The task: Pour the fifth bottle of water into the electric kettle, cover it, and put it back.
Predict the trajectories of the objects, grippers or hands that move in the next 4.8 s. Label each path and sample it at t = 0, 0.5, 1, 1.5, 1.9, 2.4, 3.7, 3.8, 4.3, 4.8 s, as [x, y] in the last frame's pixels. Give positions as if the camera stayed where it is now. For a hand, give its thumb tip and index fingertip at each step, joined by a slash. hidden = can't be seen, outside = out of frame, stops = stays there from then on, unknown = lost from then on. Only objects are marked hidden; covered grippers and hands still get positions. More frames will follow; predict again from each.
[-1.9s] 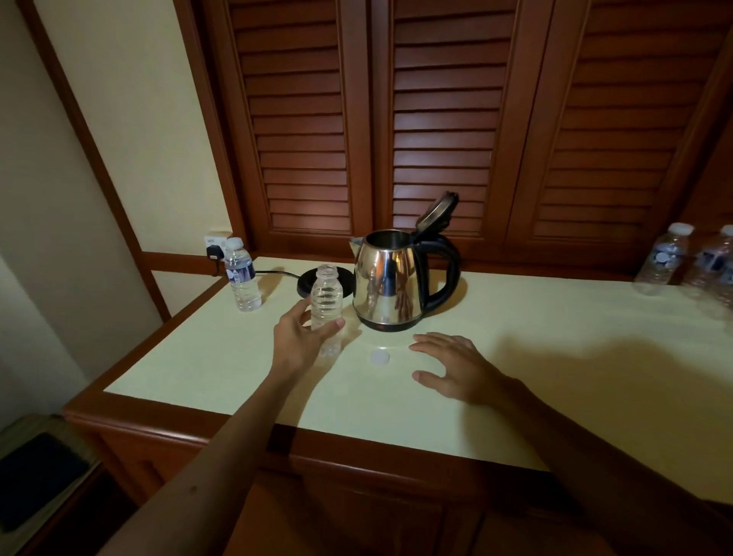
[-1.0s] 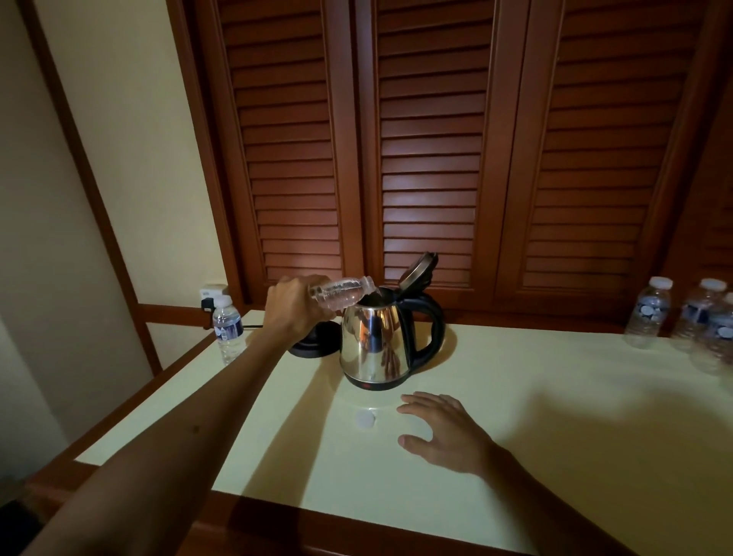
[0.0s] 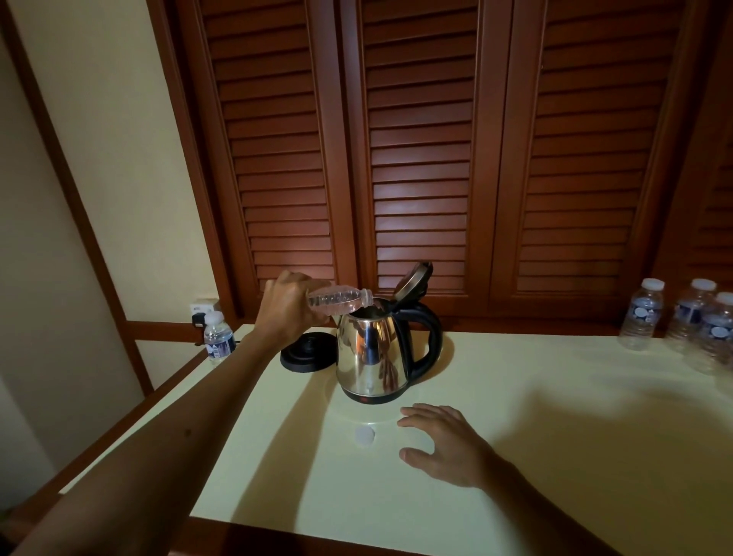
clear unlabeled plastic bottle: [331, 300] [332, 299] [334, 296] [338, 291] [336, 291] [332, 293] [307, 400] [304, 401] [311, 403] [306, 406]
white bottle cap: [364, 436] [364, 436] [364, 436] [364, 436] [364, 436] [364, 436] [314, 351] [310, 353] [310, 358] [308, 359]
left hand: [328, 316]/[324, 280] [326, 312]/[326, 279] [326, 302]/[334, 273] [329, 300]/[340, 269] [327, 302]/[339, 273] [324, 303]/[334, 270] [330, 425]/[319, 389] [329, 425]/[319, 388] [333, 427]/[323, 390] [336, 426]/[321, 387]
right hand: [400, 450]/[397, 415] [400, 448]/[397, 416] [399, 446]/[397, 418] [399, 449]/[398, 417] [398, 449]/[400, 419] [398, 446]/[397, 422] [310, 354]/[304, 335] [308, 356]/[299, 341] [316, 359]/[304, 358] [291, 350]/[332, 356]

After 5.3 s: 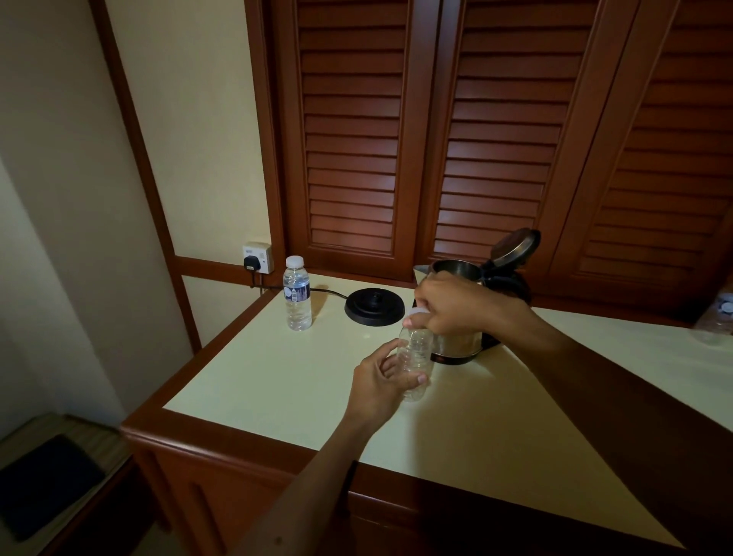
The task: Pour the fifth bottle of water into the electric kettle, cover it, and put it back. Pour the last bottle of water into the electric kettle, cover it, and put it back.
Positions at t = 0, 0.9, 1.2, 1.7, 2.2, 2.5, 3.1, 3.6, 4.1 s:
clear unlabeled plastic bottle: [416, 358] [452, 363] [592, 381] outside outside stops
white bottle cap: [418, 314] [461, 320] [618, 339] outside outside outside stops
left hand: [428, 382]/[411, 343] [452, 405]/[436, 368] [534, 424]/[516, 406] [631, 368]/[609, 357] [629, 362]/[605, 344] [628, 362]/[604, 345] [615, 372]/[617, 373] [482, 410]/[488, 395] [291, 346]/[286, 336]
right hand: [401, 323]/[428, 318] [443, 360]/[447, 327] [581, 380]/[593, 345] [732, 380]/outside [728, 350]/outside [720, 356]/outside [732, 384]/[732, 384] [535, 403]/[529, 387] [380, 394]/[383, 364]

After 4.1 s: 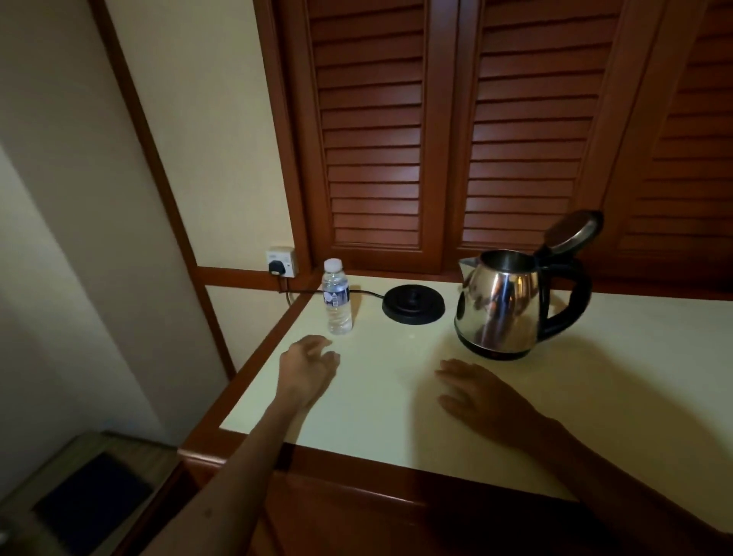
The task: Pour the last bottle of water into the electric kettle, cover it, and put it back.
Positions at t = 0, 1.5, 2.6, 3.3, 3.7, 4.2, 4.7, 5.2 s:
water bottle with blue label: [337, 298] [399, 362] [400, 363] [414, 350] [441, 335] [464, 274] [469, 255] [469, 251]
white bottle cap: [332, 265] [400, 316] [401, 320] [467, 357] [502, 378] stops
left hand: [338, 353]/[331, 343] [410, 400]/[402, 366] [408, 399]/[403, 370] [429, 387]/[413, 352] [457, 355]/[436, 334] [468, 299]/[455, 272] [459, 276]/[457, 251] [460, 265]/[457, 241]
right hand: [441, 398]/[436, 366] [380, 318]/[402, 335] [424, 322]/[383, 319] [498, 378]/[503, 385] [526, 390]/[524, 368] stops

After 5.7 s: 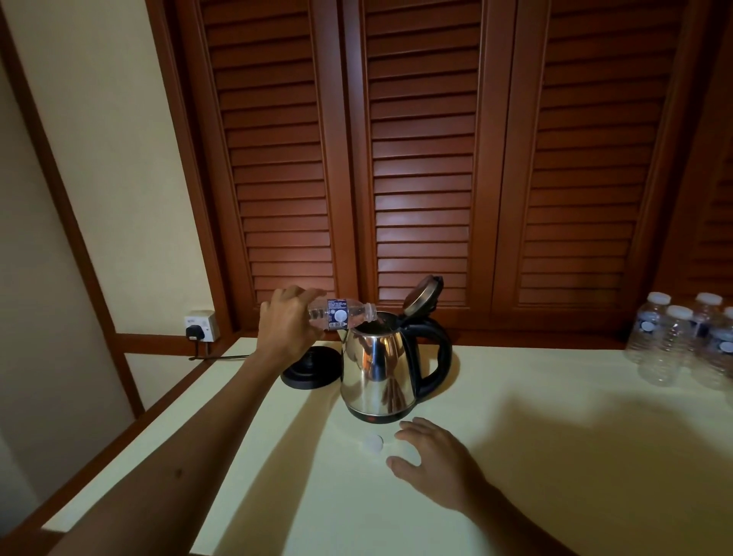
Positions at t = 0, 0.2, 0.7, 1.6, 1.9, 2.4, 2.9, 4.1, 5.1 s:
water bottle with blue label: [334, 314] [334, 312] [335, 310] [336, 305] [337, 304] [326, 330] [296, 402] [300, 406] [302, 410]
white bottle cap: [373, 443] [373, 443] [373, 443] [373, 443] [373, 443] [373, 443] [364, 444] [286, 371] [296, 373]
left hand: [325, 328]/[320, 291] [325, 327]/[316, 294] [324, 324]/[317, 290] [320, 316]/[323, 281] [321, 315]/[326, 279] [329, 356]/[304, 334] [317, 429]/[296, 401] [309, 438]/[303, 414] [320, 445]/[310, 418]
right hand: [389, 456]/[393, 425] [388, 457]/[393, 425] [388, 458]/[392, 428] [388, 456]/[393, 425] [389, 457]/[394, 424] [391, 448]/[397, 417] [354, 446]/[360, 434] [270, 365]/[298, 368] [276, 385]/[295, 374]

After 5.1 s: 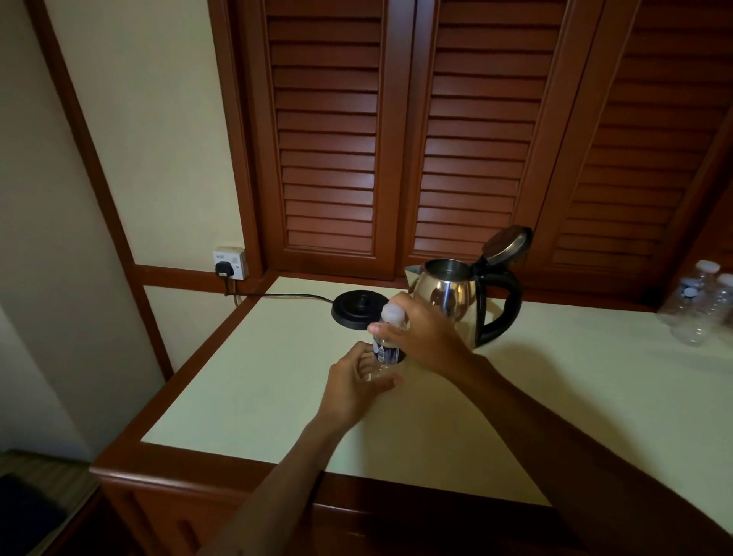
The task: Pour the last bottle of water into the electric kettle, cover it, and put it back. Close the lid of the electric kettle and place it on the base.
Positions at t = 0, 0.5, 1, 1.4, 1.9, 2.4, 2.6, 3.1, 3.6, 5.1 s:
water bottle with blue label: [388, 347] [613, 358] outside outside outside outside outside outside outside hidden
white bottle cap: [393, 312] [625, 331] outside outside outside outside outside outside outside hidden
steel electric kettle with hinged lid: [444, 305] [444, 305] [444, 305] [444, 305] [444, 305] [444, 305] [444, 305] [444, 311] [446, 310] [360, 271]
left hand: [400, 380]/[386, 356] [582, 399]/[573, 355] [632, 369]/[604, 355] [632, 368]/[605, 352] [627, 367]/[613, 362] [528, 385]/[534, 381] [444, 342]/[455, 343] [430, 314]/[401, 283] [451, 323]/[425, 281] [357, 273]/[342, 237]
right hand: [371, 322]/[383, 313] [585, 366]/[605, 328] [726, 348]/outside [719, 339]/outside [724, 364]/outside [584, 339]/[584, 336] [535, 287]/[528, 280] [501, 280]/[502, 264] [504, 285]/[499, 272] [409, 244]/[403, 235]

